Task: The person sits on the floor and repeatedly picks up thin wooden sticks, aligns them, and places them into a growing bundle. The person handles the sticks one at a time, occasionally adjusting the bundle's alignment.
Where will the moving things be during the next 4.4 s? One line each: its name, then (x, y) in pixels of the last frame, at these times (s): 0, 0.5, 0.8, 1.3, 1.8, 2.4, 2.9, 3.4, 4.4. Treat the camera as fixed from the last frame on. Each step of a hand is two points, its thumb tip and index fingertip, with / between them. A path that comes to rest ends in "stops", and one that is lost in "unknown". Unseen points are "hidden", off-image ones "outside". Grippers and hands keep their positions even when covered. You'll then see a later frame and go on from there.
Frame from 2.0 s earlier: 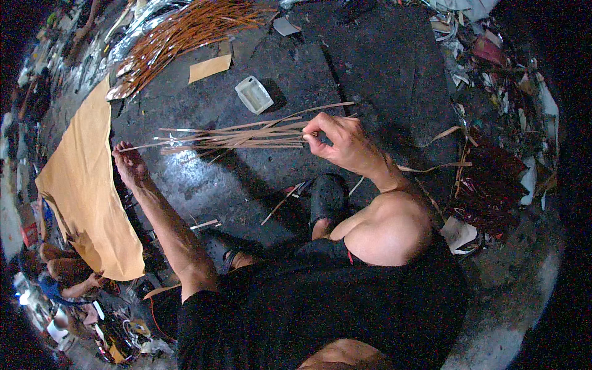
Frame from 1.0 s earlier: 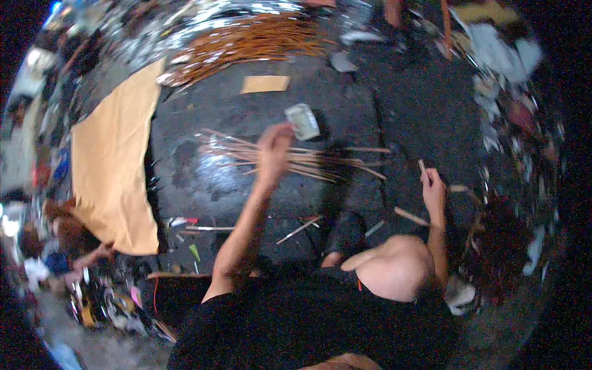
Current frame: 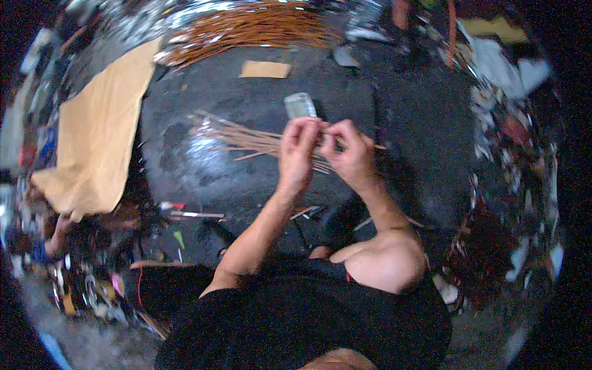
thin tan strip: (347, 148) (331, 142) (320, 144) (296, 145) (295, 149) hidden hidden hidden hidden
thin tan strip: (438, 222) (438, 222) (438, 222) (438, 222) (438, 222) (438, 222) (418, 228) (311, 185) (369, 152)
left hand: (313, 123)/(318, 121) (246, 106)/(249, 102) (217, 109)/(221, 104) (183, 111)/(186, 106) (176, 114)/(182, 111) (183, 129)/(181, 125) (275, 120)/(276, 113) (342, 131)/(340, 131) (305, 125)/(313, 123)
right hand: (330, 137)/(336, 132) (333, 161)/(337, 156) (340, 166)/(345, 161) (350, 175)/(355, 170) (363, 182)/(368, 177) (420, 193)/(420, 188) (401, 216)/(404, 213) (361, 154)/(364, 141) (333, 149)/(341, 144)

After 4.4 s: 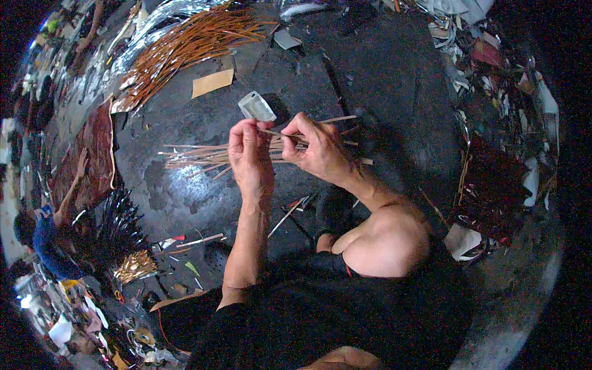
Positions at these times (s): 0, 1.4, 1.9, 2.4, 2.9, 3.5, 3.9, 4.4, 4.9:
bundle of thin tan strips: (227, 154) (227, 154) (227, 154) (227, 154) (227, 154) (227, 154) (227, 154) (227, 154) (216, 160)
thin tan strip: (296, 139) (238, 149) (232, 156) (229, 161) (226, 155) (195, 141) hidden hidden hidden
left hand: (247, 128)/(255, 122) (148, 151)/(151, 144) (139, 163)/(143, 159) (137, 170)/(142, 166) (118, 150)/(120, 141) (114, 152)/(111, 139) (212, 167)/(218, 166) (227, 133)/(257, 119) (201, 173)/(211, 173)
right hand: (284, 140)/(291, 132) (310, 156)/(315, 148) (315, 156)/(318, 149) (323, 155)/(325, 147) (316, 128)/(312, 119) (302, 137)/(291, 127) (310, 131)/(305, 125) (298, 122)/(293, 114) (244, 166)/(236, 140)

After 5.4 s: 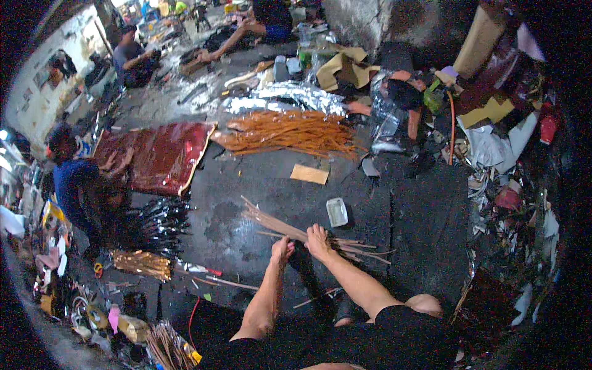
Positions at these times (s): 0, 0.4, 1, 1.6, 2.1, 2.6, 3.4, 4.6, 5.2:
bundle of thin tan strips: (298, 234) (293, 239) (284, 171) (277, 191) (293, 203) (277, 207) (259, 191) (231, 225) (254, 211)
left hand: (288, 234)/(291, 239) (290, 227)/(295, 237) (307, 185)/(304, 176) (297, 172)/(298, 173) (315, 181)/(307, 176) (276, 169)/(281, 172) (233, 141)/(243, 156) (222, 179)/(232, 180) (259, 175)/(266, 184)
right hand: (308, 241)/(310, 231) (302, 250)/(304, 241) (290, 219)/(292, 208) (290, 221)/(291, 207) (322, 188)/(332, 163) (340, 183)/(322, 178) (285, 233)/(289, 231) (279, 190)/(276, 191) (268, 228)/(277, 200)

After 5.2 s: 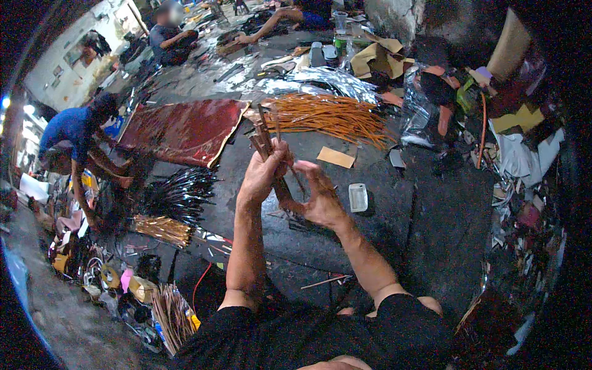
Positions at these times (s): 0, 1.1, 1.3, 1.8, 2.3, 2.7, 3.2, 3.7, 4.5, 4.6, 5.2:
bundle of thin tan strips: (278, 180) (336, 227) (337, 234) (340, 228) (341, 228) (333, 229) (344, 236) (330, 231) (345, 235) stops
thin tan strip: hidden hidden hidden (397, 248) (396, 237) (415, 236) (406, 230) hidden hidden hidden hidden
thin tan strip: hidden hidden hidden hidden hidden (373, 205) (367, 197) (367, 194) (351, 210) (359, 213) (371, 214)
left hand: (283, 142)/(290, 153) (314, 214)/(308, 222) (339, 224)/(347, 237) (340, 219)/(346, 226) (390, 239)/(391, 232) (366, 238)/(371, 231) (352, 226)/(355, 221) (281, 208)/(284, 204) (329, 210)/(327, 206) (330, 212)/(328, 210) (279, 188)/(287, 180)
right hand: (288, 197)/(300, 172) (357, 242)/(361, 242) (358, 232)/(359, 246) (405, 247)/(404, 251) (405, 236)/(408, 241) (444, 234)/(447, 238) (453, 237)/(455, 240) (350, 227)/(344, 216) (375, 218)/(379, 219) (384, 220)/(387, 222) (381, 222)/(384, 218)

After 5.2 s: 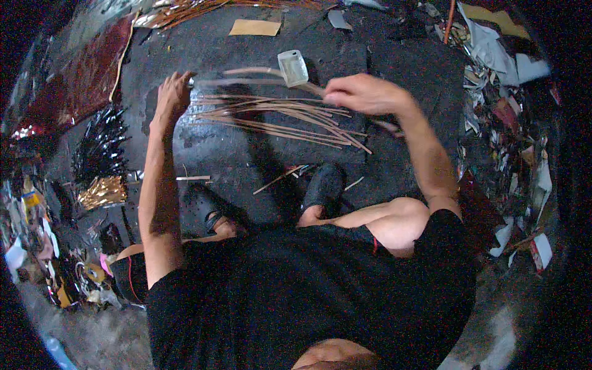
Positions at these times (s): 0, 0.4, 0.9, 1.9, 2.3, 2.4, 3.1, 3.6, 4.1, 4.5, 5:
bundle of thin tan strips: (278, 117) (278, 117) (278, 117) (278, 117) (278, 117) (278, 117) (266, 115) (263, 115) outside (255, 9) (259, 88)
small white plastic tub: (292, 68) (291, 57) (376, 21) hidden hidden hidden hidden hidden hidden hidden hidden
tan and maroon rectangular leather piece: (254, 28) (254, 28) (254, 28) (367, 18) (374, 24) stops
left hand: (182, 90)/(190, 77) (227, 93)/(218, 77) (238, 93)/(217, 69) (234, 95)/(214, 70) (233, 92)/(213, 69) (231, 92)/(213, 68) (250, 110)/(242, 94) (259, 113)/(271, 127) outside outside (251, 90)/(270, 99)
right hand: (326, 97)/(330, 90) (288, 72)/(305, 41) (359, 24)/(385, 18) (382, 29)/(389, 29) (379, 38)/(380, 38) (382, 35)/(384, 38) (274, 131)/(280, 96) (281, 121)/(281, 111) (286, 66)/(292, 61) (296, 87)/(300, 86) (290, 132)/(295, 134)

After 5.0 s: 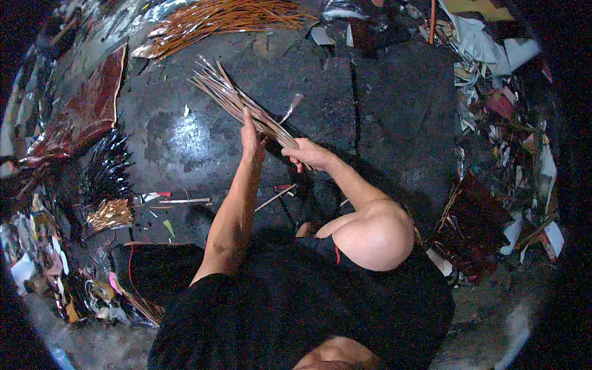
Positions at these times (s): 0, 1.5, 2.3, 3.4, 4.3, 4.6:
bundle of thin tan strips: (250, 111) (250, 119) (248, 115) (246, 120) (242, 123) (269, 127)
thin tan strip: hidden hidden (230, 91) (127, 92) hidden hidden
left hand: (241, 114)/(262, 120) (261, 120)/(267, 116) (261, 129)/(267, 124) (256, 128)/(270, 133) (253, 130)/(265, 131) (289, 134)/(302, 140)
right hand: (281, 152)/(286, 154) (296, 162)/(297, 164) (255, 78)/(250, 89) unknown

